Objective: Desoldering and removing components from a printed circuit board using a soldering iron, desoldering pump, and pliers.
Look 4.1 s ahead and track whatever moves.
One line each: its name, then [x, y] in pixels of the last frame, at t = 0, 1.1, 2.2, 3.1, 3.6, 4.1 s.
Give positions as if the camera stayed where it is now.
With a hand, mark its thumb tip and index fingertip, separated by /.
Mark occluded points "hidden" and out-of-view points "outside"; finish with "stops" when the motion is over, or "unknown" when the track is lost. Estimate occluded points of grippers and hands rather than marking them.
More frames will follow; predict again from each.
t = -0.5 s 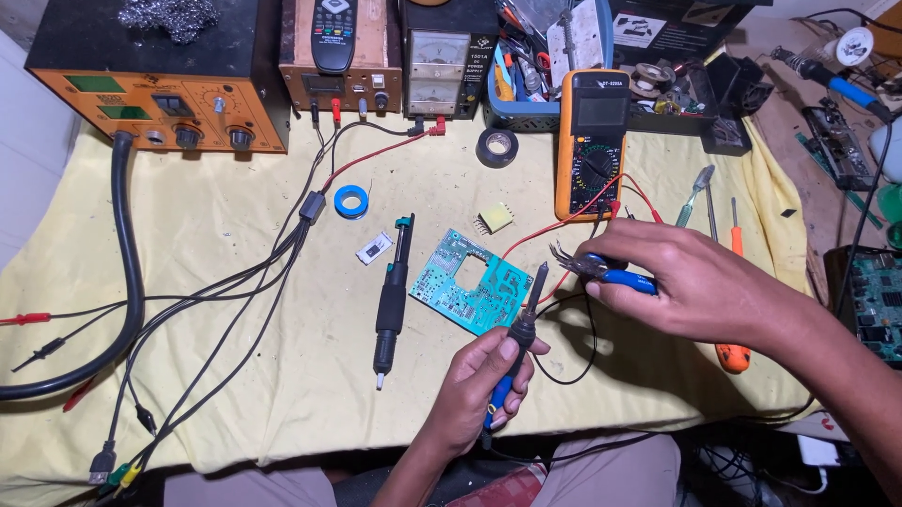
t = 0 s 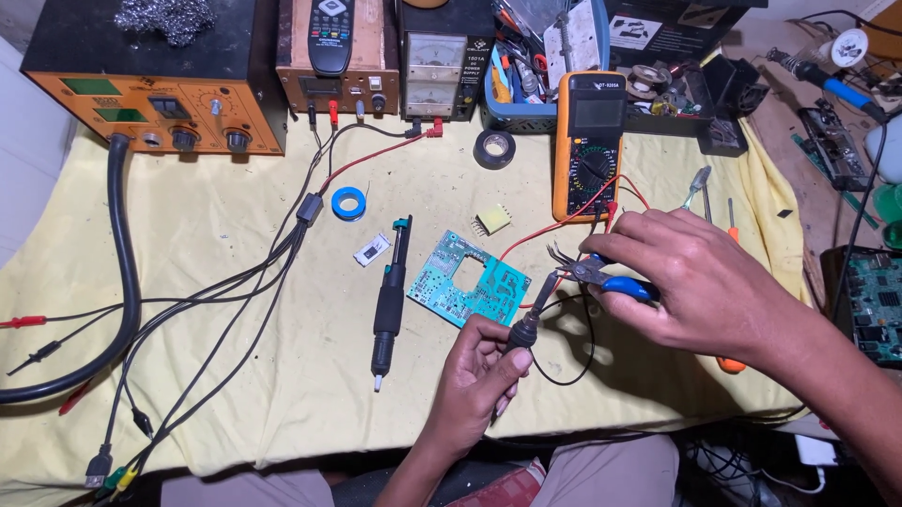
right hand: [606, 291]/[589, 248] [602, 297]/[587, 276] [593, 296]/[640, 320] [609, 291]/[596, 256] [613, 297]/[602, 257] [599, 300]/[651, 323]

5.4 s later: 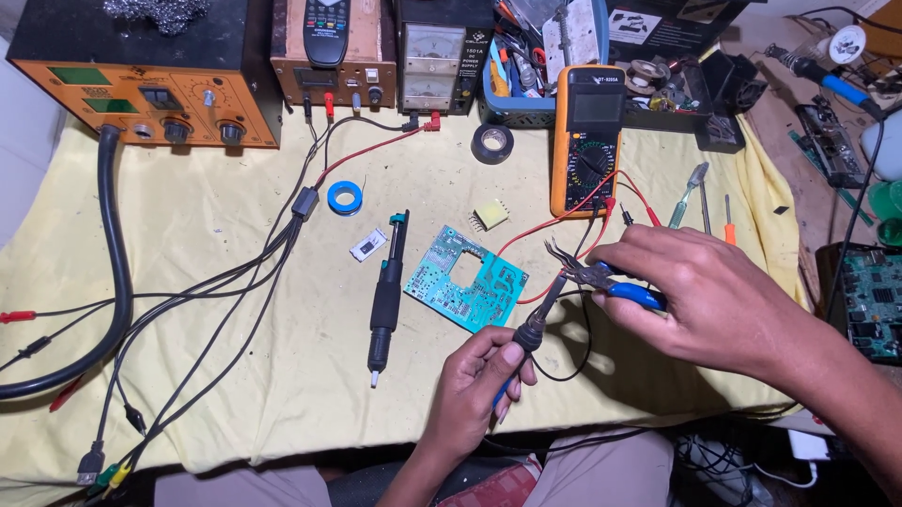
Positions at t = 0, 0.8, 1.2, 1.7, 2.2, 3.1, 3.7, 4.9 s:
left hand: [518, 348]/[529, 352] [520, 347]/[532, 356] [520, 351]/[530, 357] [521, 354]/[531, 360] [518, 350]/[528, 358] [505, 335]/[532, 351] [506, 336]/[536, 356] [500, 334]/[537, 368]
right hand: [606, 298]/[594, 265] [601, 292]/[595, 296] [615, 300]/[601, 263] [626, 289]/[616, 260] [616, 297]/[608, 256] [605, 283]/[597, 257] [604, 289]/[588, 267] [603, 293]/[584, 270]

